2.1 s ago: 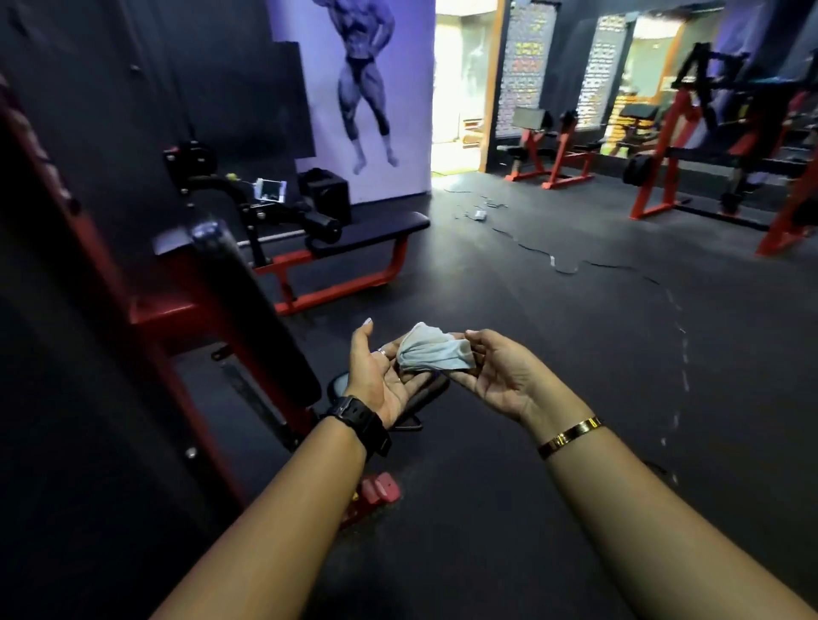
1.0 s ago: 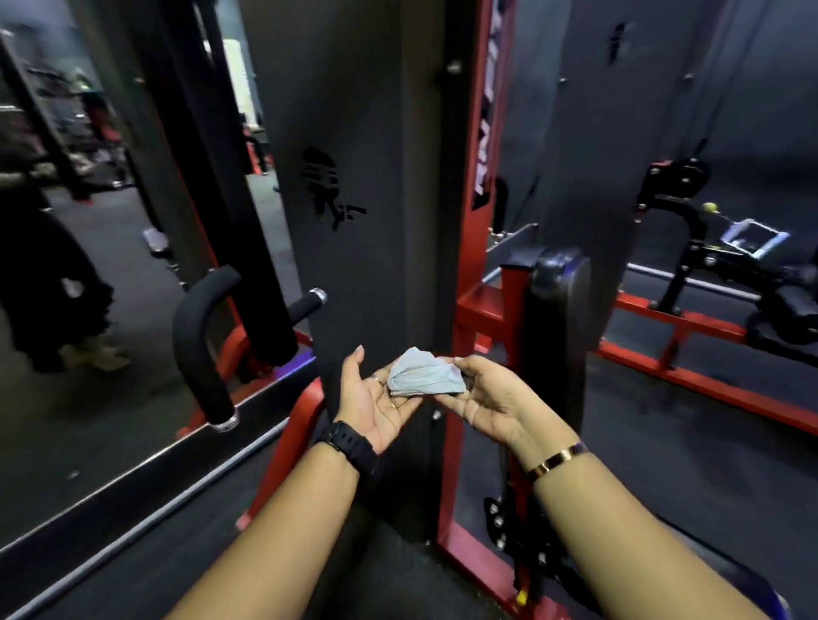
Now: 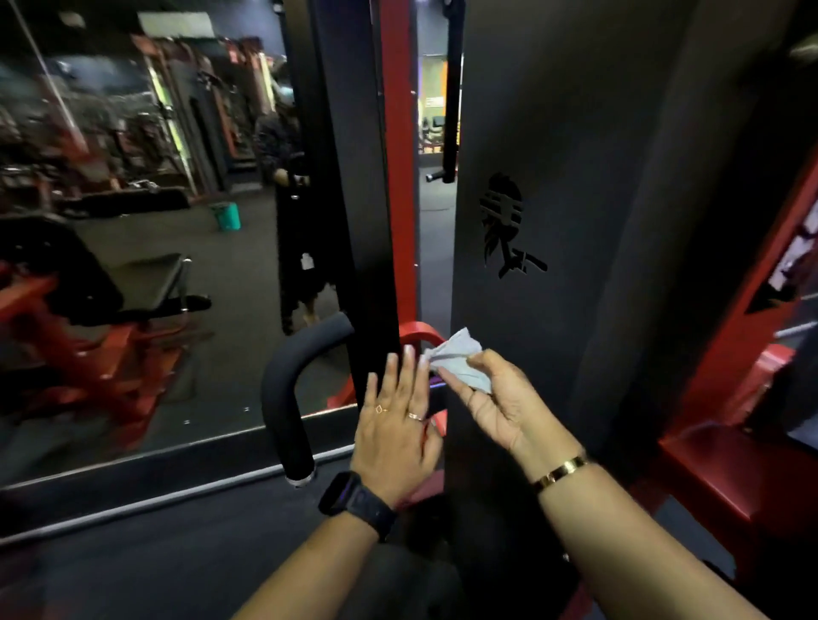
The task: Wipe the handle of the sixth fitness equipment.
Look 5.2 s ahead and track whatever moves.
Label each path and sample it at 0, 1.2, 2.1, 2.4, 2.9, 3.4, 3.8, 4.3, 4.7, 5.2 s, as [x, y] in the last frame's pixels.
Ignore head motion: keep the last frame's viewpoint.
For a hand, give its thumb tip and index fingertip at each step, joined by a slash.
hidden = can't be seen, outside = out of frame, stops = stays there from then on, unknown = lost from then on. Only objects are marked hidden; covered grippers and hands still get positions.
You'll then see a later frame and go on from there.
white cleaning wipe: [459, 358] [422, 354] [423, 347] [408, 365] [420, 353] [429, 348] [427, 353] [418, 349] [433, 343] [437, 341]
left hand: [430, 421]/[421, 350] [394, 406]/[371, 328] [398, 390]/[373, 328] [401, 383]/[378, 327] [401, 379]/[377, 321] [393, 390]/[378, 319] [399, 385]/[378, 320] [393, 397]/[377, 323] stops
right hand: [463, 360]/[451, 351] [446, 378]/[422, 343] [441, 370]/[421, 336] [431, 389]/[403, 354] [443, 382]/[419, 345] [449, 386]/[430, 343] [449, 389]/[424, 352] [434, 354]/[415, 342] [449, 389]/[433, 343] [445, 396]/[438, 342]

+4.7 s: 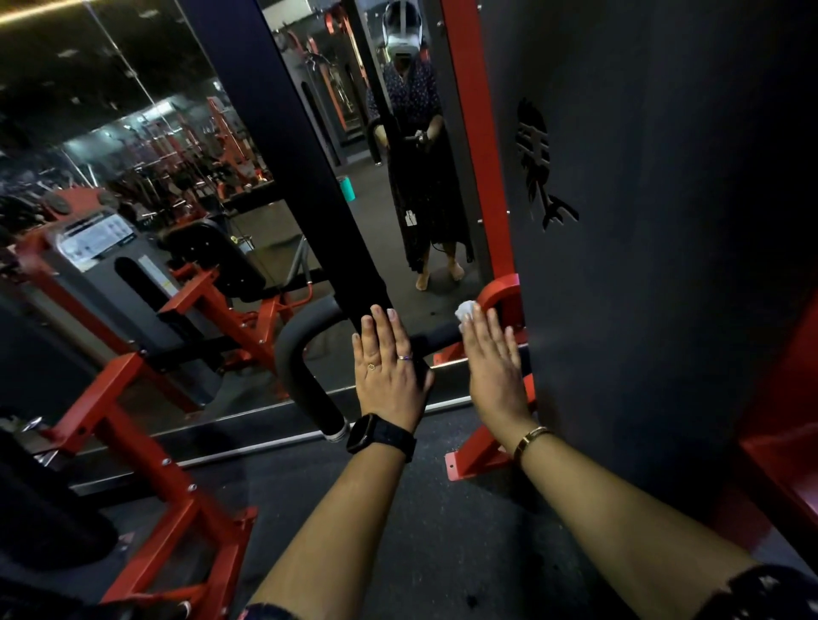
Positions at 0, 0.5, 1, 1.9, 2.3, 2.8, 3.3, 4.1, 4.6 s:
white cleaning wipe: [467, 313] [474, 310] [481, 309] [482, 324] [480, 320] [441, 360] [441, 368] [432, 331] [439, 323]
left hand: [427, 372]/[379, 303] [427, 370]/[379, 303] [426, 372]/[380, 304] [422, 370]/[398, 305] [422, 370]/[398, 306] [431, 373]/[389, 316] [433, 375]/[396, 313] [428, 371]/[381, 306] [426, 375]/[381, 303]
right hand: [487, 362]/[466, 313] [487, 368]/[473, 311] [486, 364]/[477, 309] [482, 354]/[488, 313] [479, 342]/[474, 314] [434, 367]/[420, 341] [435, 371]/[423, 347] [462, 360]/[439, 326] [472, 355]/[437, 320]

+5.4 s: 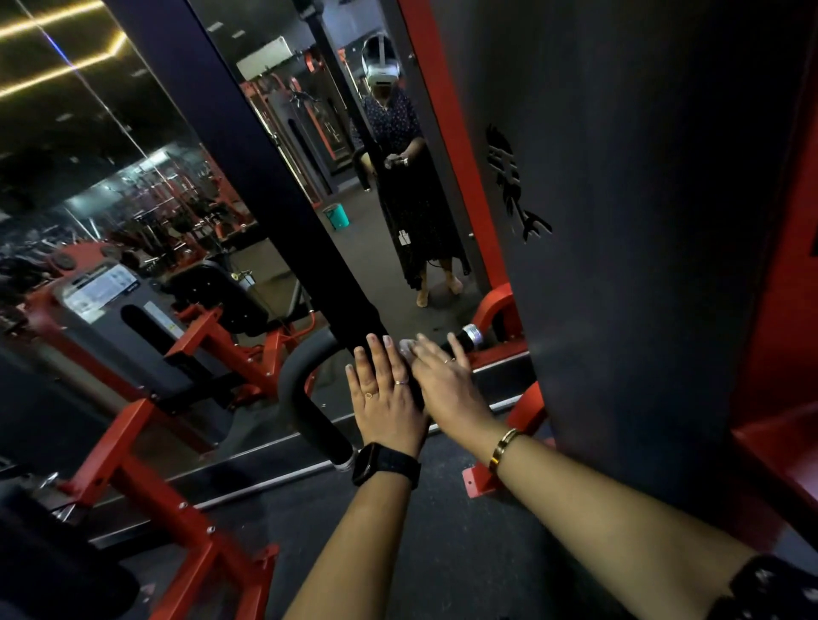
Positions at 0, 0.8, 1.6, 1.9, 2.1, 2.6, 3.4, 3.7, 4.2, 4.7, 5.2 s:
white cleaning wipe: [409, 349] [452, 340] [413, 349] [426, 342] [412, 348] [416, 349] [418, 348] [454, 329] [441, 337] [465, 325] [450, 333]
left hand: [415, 378]/[376, 333] [429, 393]/[376, 331] [426, 380]/[376, 331] [427, 389]/[375, 331] [427, 385]/[374, 331] [425, 384]/[375, 330] [424, 384]/[375, 333] [431, 398]/[375, 331] stops
right hand: [420, 373]/[406, 354] [486, 373]/[454, 331] [441, 377]/[415, 352] [444, 362]/[423, 337] [445, 374]/[415, 348] [452, 371]/[421, 347] [438, 370]/[416, 346] [483, 349]/[454, 323] [471, 338]/[445, 328] [494, 360]/[470, 323] [475, 363]/[450, 329]

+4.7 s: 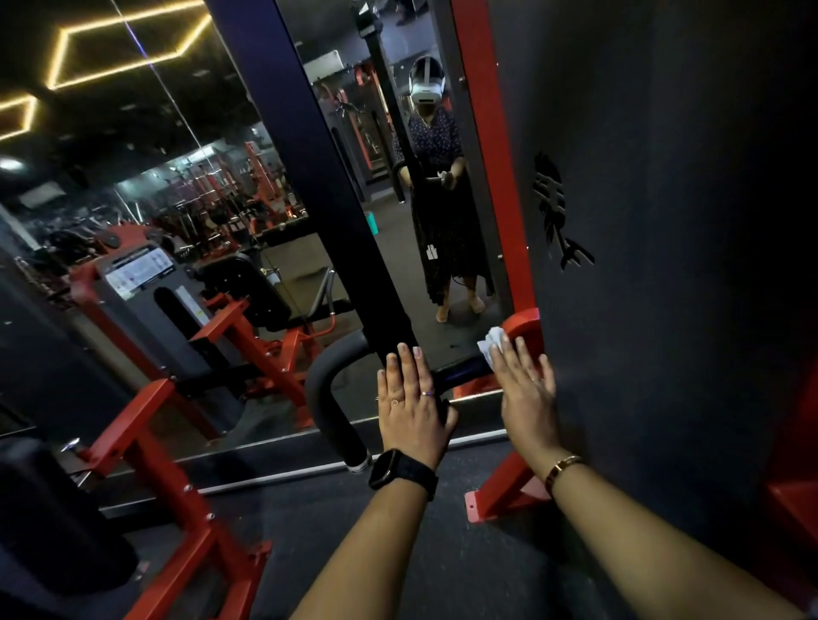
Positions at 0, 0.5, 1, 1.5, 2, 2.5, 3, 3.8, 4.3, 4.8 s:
white cleaning wipe: [492, 345] [476, 351] [486, 344] [479, 342] [484, 341] [486, 340] [502, 343] [326, 349] [335, 334] [319, 351]
left hand: [447, 412]/[405, 340] [447, 410]/[407, 341] [451, 413]/[406, 341] [448, 411]/[405, 342] [450, 415]/[405, 341] [450, 415]/[406, 341] [430, 405]/[395, 352] [349, 414]/[301, 367] [357, 420]/[295, 370] [355, 414]/[295, 374]
right hand: [518, 384]/[497, 344] [499, 384]/[477, 347] [509, 384]/[484, 347] [499, 386]/[476, 345] [513, 377]/[488, 337] [506, 369]/[491, 333] [506, 352]/[506, 331] [348, 336]/[328, 321] [364, 356]/[347, 319] [340, 370]/[325, 333]

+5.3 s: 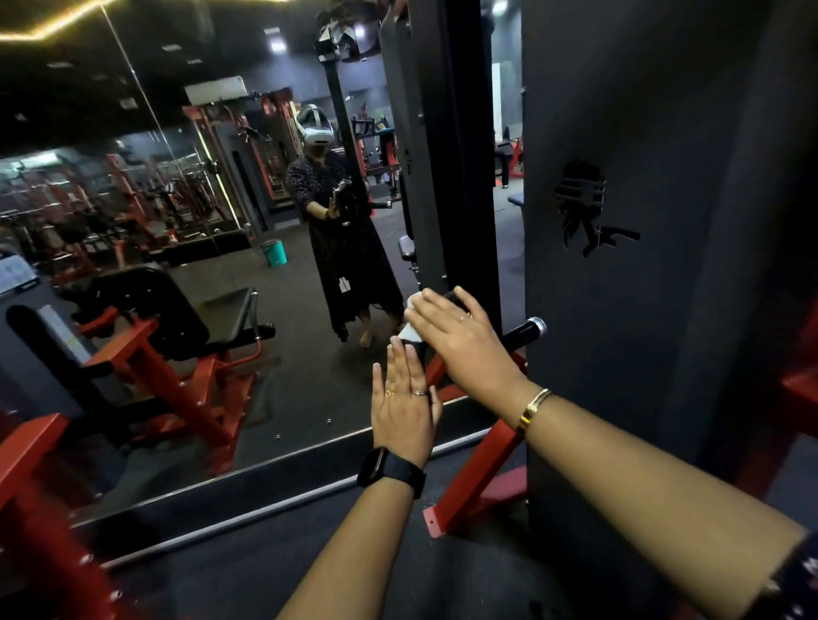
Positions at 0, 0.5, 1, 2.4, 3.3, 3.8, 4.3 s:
white cleaning wipe: [412, 321] [411, 318] [415, 325] [400, 369] [396, 349] [390, 350] [381, 340]
left hand: [429, 391]/[399, 336] [428, 394]/[397, 336] [425, 394]/[398, 336] [456, 293]/[488, 267] [455, 285]/[483, 266] [455, 286]/[483, 267] [457, 288]/[480, 272]
right hand: [442, 334]/[414, 308] [442, 348]/[410, 320] [456, 335]/[421, 316] [434, 380]/[403, 370] [427, 348]/[395, 336] [411, 345]/[388, 330] [402, 354]/[380, 336]

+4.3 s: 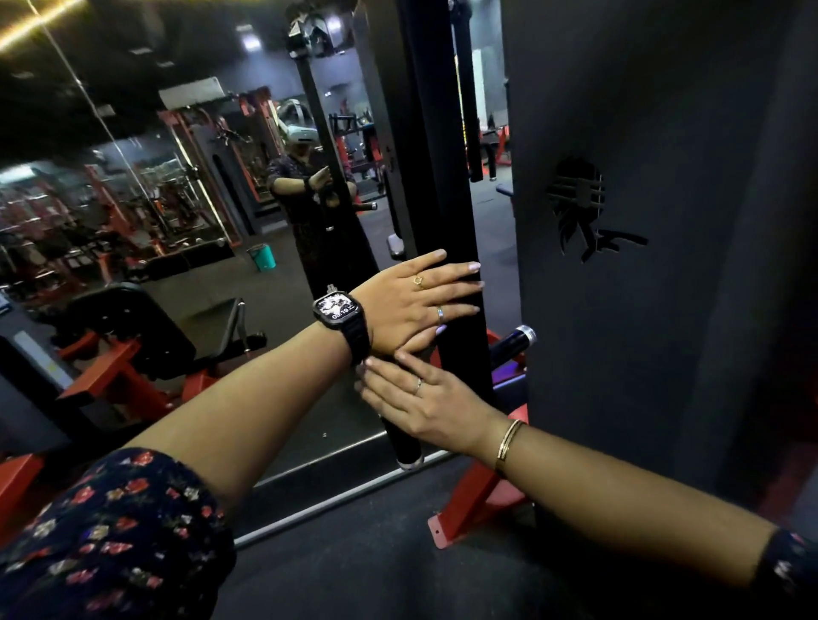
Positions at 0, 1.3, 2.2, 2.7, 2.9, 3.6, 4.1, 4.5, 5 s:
white cleaning wipe: [363, 377] [365, 394] [383, 439] [381, 426] [382, 405] [400, 462] [436, 450] [412, 463] [421, 469]
left hand: [446, 314]/[471, 292] [447, 316]/[469, 293] [443, 326]/[463, 297] [430, 341]/[459, 307] stops
right hand: [388, 391]/[362, 373] [401, 412]/[362, 398] [419, 451]/[389, 438] [424, 436]/[386, 428] [421, 425]/[382, 413] [436, 485]/[400, 469] [434, 445]/[421, 433] [424, 457]/[396, 461] [439, 451]/[406, 462]

